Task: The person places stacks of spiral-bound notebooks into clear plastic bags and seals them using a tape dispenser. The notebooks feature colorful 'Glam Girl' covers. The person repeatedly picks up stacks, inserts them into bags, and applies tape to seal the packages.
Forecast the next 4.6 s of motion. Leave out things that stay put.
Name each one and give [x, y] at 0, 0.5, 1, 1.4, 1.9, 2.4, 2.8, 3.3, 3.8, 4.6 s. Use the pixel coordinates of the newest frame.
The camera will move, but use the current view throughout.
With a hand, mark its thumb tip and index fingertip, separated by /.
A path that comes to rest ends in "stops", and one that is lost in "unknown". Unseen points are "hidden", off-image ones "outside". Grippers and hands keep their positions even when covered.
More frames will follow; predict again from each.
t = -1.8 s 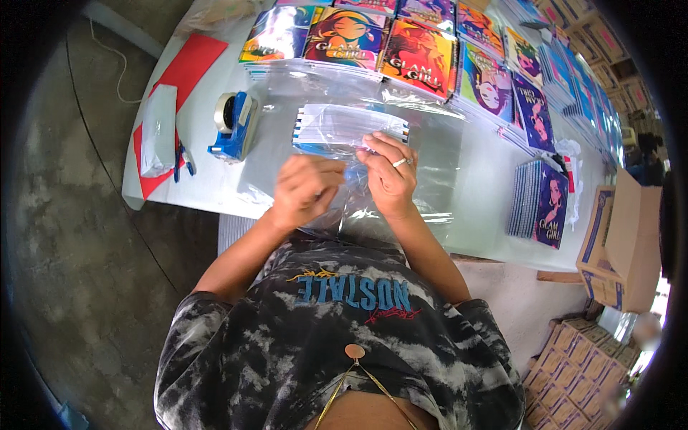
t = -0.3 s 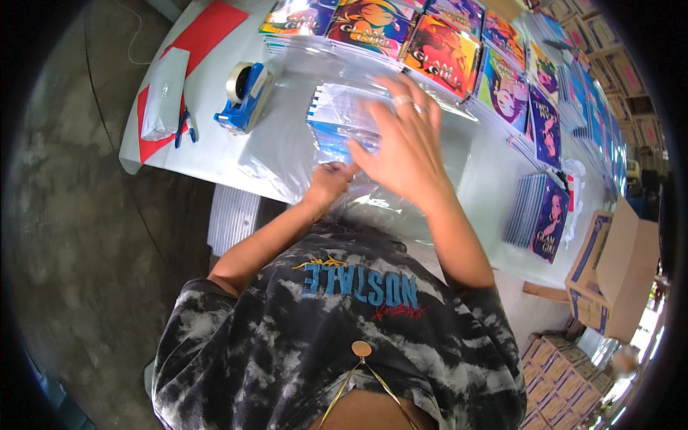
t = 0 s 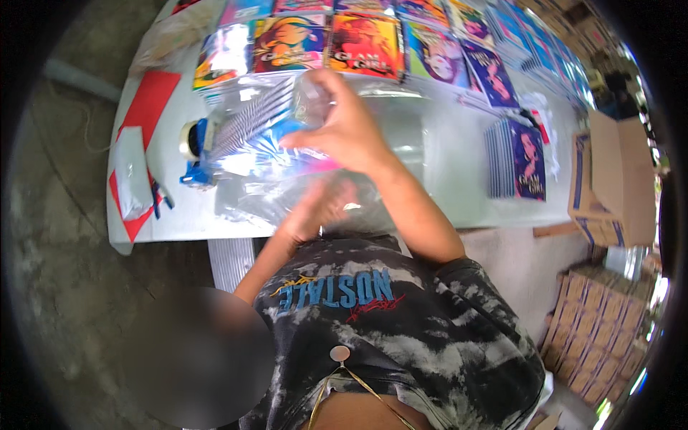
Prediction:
plastic-wrapped bundle of spiral notebooks: [274, 131] [305, 139] [301, 129] [299, 126] [304, 128] [308, 121] [299, 128] [298, 132] [301, 132] [320, 184]
left hand: [316, 179]/[345, 176] [248, 92]/[248, 104] [257, 142]/[242, 111] [291, 141]/[291, 123] [277, 90]/[271, 65] [301, 129]/[304, 110] [284, 173]/[291, 150] [185, 166]/[194, 170] [217, 137]/[242, 154] [282, 163]/[301, 172]
right hand: [294, 139]/[308, 82] [313, 92]/[323, 94] [295, 184]/[288, 157] [326, 111]/[344, 83] [303, 153]/[294, 127] [313, 145]/[307, 124] [316, 149]/[310, 147] [320, 148]/[319, 158] [321, 147]/[323, 159] [347, 215]/[331, 210]

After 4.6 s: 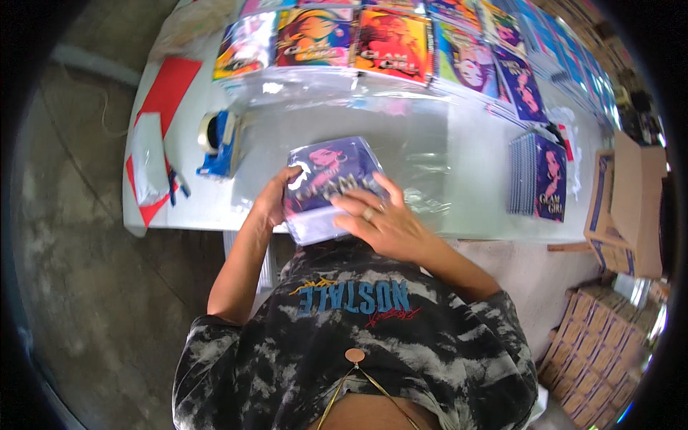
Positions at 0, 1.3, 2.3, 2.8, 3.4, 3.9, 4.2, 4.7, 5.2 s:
green and blue Glam Girl notebook: [467, 59] [556, 67] [307, 115] [296, 140] [296, 140] hidden hidden hidden hidden
purple Glam Girl notebook with blue back: [550, 177] [550, 177] [354, 152] [368, 153] hidden hidden hidden hidden hidden
orange and red Glam Girl notebook: [392, 44] [392, 44] [392, 44] [392, 44] [343, 114] [362, 121] stops
Glam Girl notebook with yellow headband portrait: [315, 38] [315, 38] [315, 38] [318, 38] [160, 79] [314, 141] stops
rainbow Glam Girl notebook: [245, 45] [245, 45] [245, 45] [245, 45] [245, 45] [245, 45] [242, 40] [328, 160] [335, 131]
left hand: [296, 164]/[315, 172] [528, 49]/[523, 46] [299, 93]/[311, 77] [315, 75]/[319, 44] [171, 133]/[177, 125] [282, 124]/[273, 92] [231, 68]/[228, 53] [285, 115]/[303, 110] outside
right hand: [359, 222]/[342, 218] [554, 213]/[580, 214] [372, 151]/[367, 153] [393, 108]/[408, 95] [403, 74]/[407, 76] [401, 131]/[410, 114] [363, 149]/[379, 129] [357, 175]/[360, 149] outside

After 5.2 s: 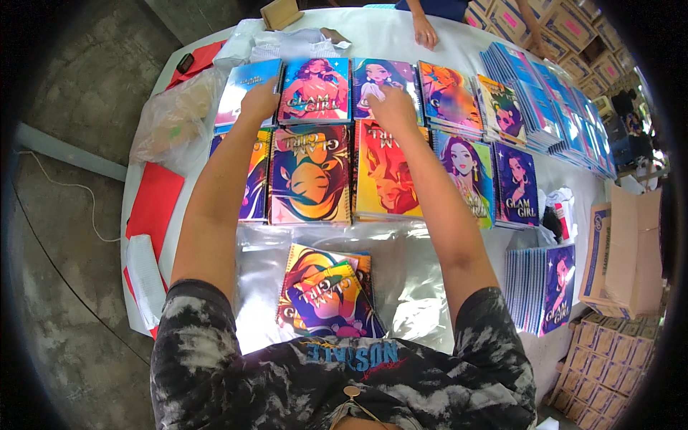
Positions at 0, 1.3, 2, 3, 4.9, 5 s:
stack of assorted spiral notebooks: hidden hidden hidden [326, 301] [316, 325] [331, 350]
pink and blue Glam Girl notebook: [315, 89] [242, 116] [199, 300] hidden hidden hidden
lavender Glam Girl notebook: [385, 89] [458, 99] [329, 302] [329, 295] hidden hidden
left hand: [278, 92]/[277, 78] [183, 125]/[186, 120] [189, 332]/[180, 317] [346, 321]/[339, 296] [278, 344]/[254, 288] [290, 380]/[268, 299]
right hand: [364, 101]/[380, 87] [435, 94]/[440, 92] [372, 285]/[360, 282] [411, 233]/[393, 223] [342, 362]/[365, 314] [349, 368]/[377, 318]

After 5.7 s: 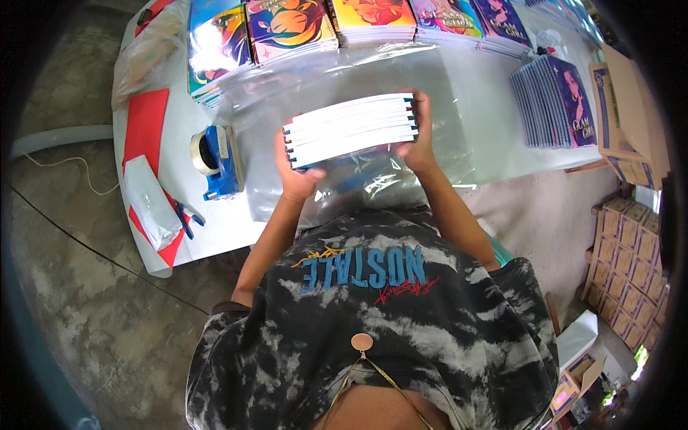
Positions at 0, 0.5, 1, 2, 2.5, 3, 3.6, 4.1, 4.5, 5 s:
left hand: [326, 171]/[297, 123] [345, 161]/[330, 142] [338, 139]/[330, 145] [275, 145]/[267, 136] [274, 140]/[277, 146] [278, 152]/[281, 163] [340, 129]/[338, 135] [298, 92]/[285, 72] [329, 54]/[328, 52] [343, 15]/[327, 21]
right hand: [383, 154]/[394, 93] [362, 152]/[376, 116] [369, 126]/[382, 138] [440, 110]/[439, 110] [417, 112]/[426, 117] [413, 105]/[426, 89] [381, 114]/[374, 91] [347, 140]/[355, 140] [351, 138]/[359, 139] [352, 137]/[362, 138]

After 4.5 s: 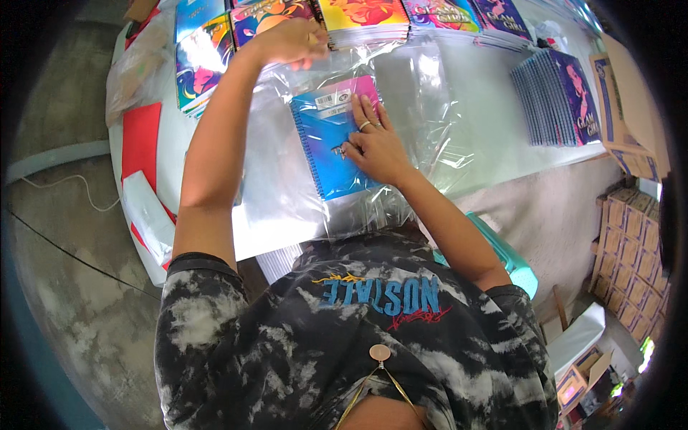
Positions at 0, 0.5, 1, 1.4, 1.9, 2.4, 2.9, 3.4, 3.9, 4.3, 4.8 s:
stack of assorted spiral notebooks: [342, 137] [342, 137] [342, 137] [342, 137] [342, 137] [342, 137] [342, 137] [342, 137] [343, 143] [328, 123] [329, 130]
clear plastic wrapping sheet: [355, 140] [349, 136] [353, 141] [354, 143] [348, 145] [344, 142] [343, 141] [344, 147] [343, 142] [333, 131] [329, 129]
left hand: [317, 60]/[316, 58] [329, 17]/[312, 24] [329, 119]/[315, 95] [340, 137]/[325, 106] [395, 204]/[398, 181] [214, 201]/[205, 200] [215, 232]/[224, 227] [340, 129]/[320, 133] [304, 134]/[288, 123] [288, 145]/[260, 124] [367, 150]/[316, 104]
right hand: [346, 147]/[354, 147] [347, 146]/[358, 145] [352, 140]/[360, 141] [340, 146]/[346, 146] [347, 151]/[354, 155] [354, 150]/[325, 118] [352, 150]/[319, 94] [350, 155]/[317, 90] [356, 115]/[366, 79] [348, 104]/[362, 66] [340, 142]/[329, 107]

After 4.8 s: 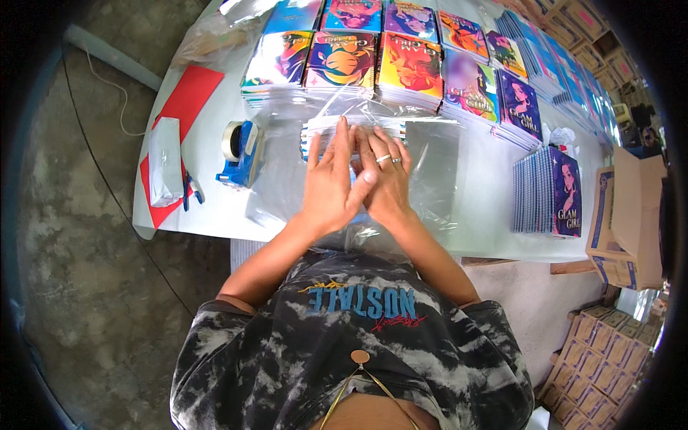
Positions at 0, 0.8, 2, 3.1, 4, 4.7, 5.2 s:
left hand: [375, 169]/[353, 123] [354, 160]/[367, 149] [309, 148]/[316, 168] [324, 156]/[309, 140] [328, 169]/[327, 149] [332, 107]/[336, 99] [354, 173]/[365, 160]
right hand: [356, 162]/[360, 132] [366, 152]/[373, 130] [367, 158]/[368, 163] [360, 164]/[382, 128] [346, 130]/[349, 102] [361, 170]/[351, 151] [367, 169]/[380, 145]

